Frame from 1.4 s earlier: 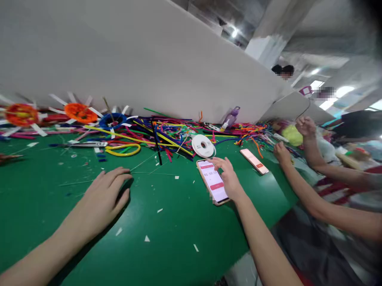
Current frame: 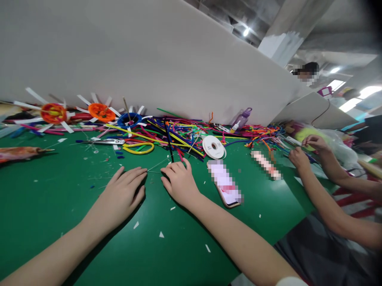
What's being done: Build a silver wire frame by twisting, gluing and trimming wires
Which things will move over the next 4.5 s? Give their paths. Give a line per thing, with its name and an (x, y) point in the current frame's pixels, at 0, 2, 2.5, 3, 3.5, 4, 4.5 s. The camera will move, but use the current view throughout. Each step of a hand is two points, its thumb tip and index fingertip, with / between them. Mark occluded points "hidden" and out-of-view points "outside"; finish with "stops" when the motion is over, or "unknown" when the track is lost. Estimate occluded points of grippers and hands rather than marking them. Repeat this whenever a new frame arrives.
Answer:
thin silver wire: (154, 172) (151, 183) (149, 177) (170, 167) (159, 176) (152, 182) (159, 177)
left hand: (146, 189)/(150, 175) (137, 187)/(134, 192) (128, 186)/(136, 183) (111, 166)/(103, 148) (156, 193)/(157, 173) (149, 186)/(153, 176) (146, 202)/(163, 188)
right hand: (162, 178)/(161, 173) (168, 184)/(165, 184) (165, 180)/(161, 176) (187, 158)/(182, 156) (173, 171)/(172, 170) (160, 186)/(161, 181) (164, 183)/(157, 180)

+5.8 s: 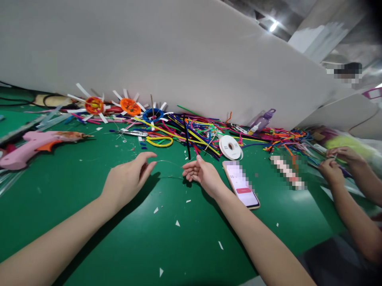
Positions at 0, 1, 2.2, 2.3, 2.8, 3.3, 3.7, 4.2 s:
thin silver wire: (169, 162) (170, 157) (176, 153) (177, 153) (176, 153) (175, 154) (175, 155) (167, 149)
left hand: (154, 165)/(153, 156) (149, 162)/(151, 161) (177, 179)/(173, 180) (179, 180)/(173, 181) (180, 181)/(174, 182) (183, 188)/(172, 187) (182, 190)/(181, 183) (176, 184)/(175, 182)
right hand: (197, 155)/(184, 169) (192, 166)/(188, 166) (181, 173)/(180, 170) (181, 173)/(181, 169) (181, 171)/(180, 169) (180, 172)/(179, 169) (179, 174)/(178, 171) (183, 173)/(184, 164)

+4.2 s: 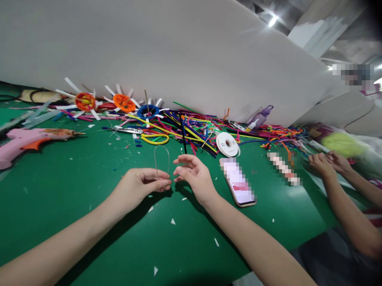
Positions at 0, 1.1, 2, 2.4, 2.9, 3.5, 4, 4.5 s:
thin silver wire: (162, 146) (163, 176) (166, 175) (167, 175) (169, 169) (178, 183) stops
left hand: (171, 182)/(170, 180) (142, 176)/(156, 169) (144, 176)/(157, 171) (144, 177)/(158, 172) (159, 175)/(159, 173) (175, 216)/(174, 212) (174, 215)/(174, 210) (175, 213)/(174, 209)
right hand: (178, 171)/(179, 162) (169, 183)/(172, 186) (173, 180)/(180, 188) (177, 178)/(183, 188) (192, 160)/(182, 155) (185, 168)/(172, 166) (181, 168)/(175, 166) (181, 168)/(176, 165)

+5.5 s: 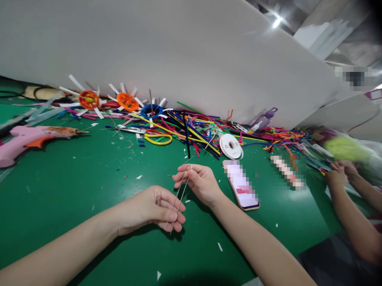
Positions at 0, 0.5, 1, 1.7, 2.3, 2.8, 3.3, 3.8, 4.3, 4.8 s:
thin silver wire: (182, 188) (181, 192) (179, 187) (176, 186) (175, 191) (174, 185) (174, 185) (173, 185) (173, 185) (175, 178)
left hand: (181, 219)/(183, 212) (182, 221)/(184, 215) (182, 213)/(186, 204) (176, 184)/(175, 181) (169, 178)/(171, 191) (170, 180)/(166, 194) (172, 185)/(174, 196) (171, 183)/(166, 196) (171, 182)/(168, 194) (171, 182)/(173, 187)
right hand: (187, 171)/(179, 171) (188, 170)/(180, 174) (184, 173)/(181, 174) (174, 185)/(172, 189) (178, 187)/(176, 192) (178, 189)/(180, 192) (179, 184)/(180, 195) (176, 190)/(177, 197) (176, 185)/(180, 196) (180, 179)/(181, 190)

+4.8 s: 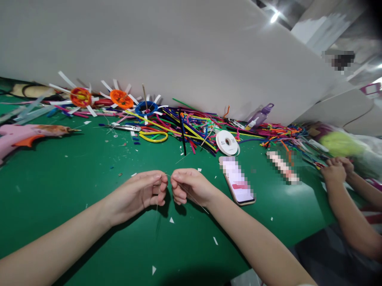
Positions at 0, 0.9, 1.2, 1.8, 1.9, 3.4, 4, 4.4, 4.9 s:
left hand: (165, 178)/(167, 183) (164, 176)/(164, 181) (163, 176)/(165, 181) (163, 175)/(168, 176) (163, 176)/(167, 177) (166, 173)/(169, 176) (168, 176)/(168, 176) (166, 175)/(167, 177) (163, 170)/(167, 178)
right hand: (173, 176)/(175, 187) (170, 178)/(172, 178) (167, 181)/(170, 180) (169, 177)/(171, 178) (169, 178)/(171, 177) (173, 177)/(168, 171) (171, 179)/(166, 176) stops

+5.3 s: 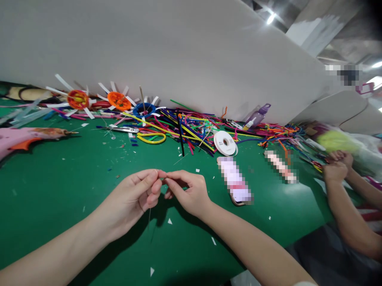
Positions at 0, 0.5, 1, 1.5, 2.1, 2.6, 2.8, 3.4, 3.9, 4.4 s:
thin silver wire: (164, 174) (163, 171) (166, 173) (163, 179) (162, 179) (162, 177) (163, 177) (165, 175) (165, 175) (163, 165)
left hand: (159, 173)/(164, 178) (164, 184)/(173, 171) (159, 172)/(165, 178) (154, 174)/(161, 191) (158, 174)/(160, 187) (162, 175)/(163, 190) (162, 177)/(164, 189) (161, 173)/(163, 182) (160, 173)/(162, 184) (156, 170)/(160, 164)
right hand: (167, 183)/(161, 178) (170, 179)/(165, 176) (168, 182)/(163, 176) (166, 185)/(160, 182) (164, 186)/(160, 183) (166, 190)/(160, 186) (165, 188)/(161, 185) (167, 185)/(163, 182) (166, 185)/(163, 181) (168, 177)/(166, 176)

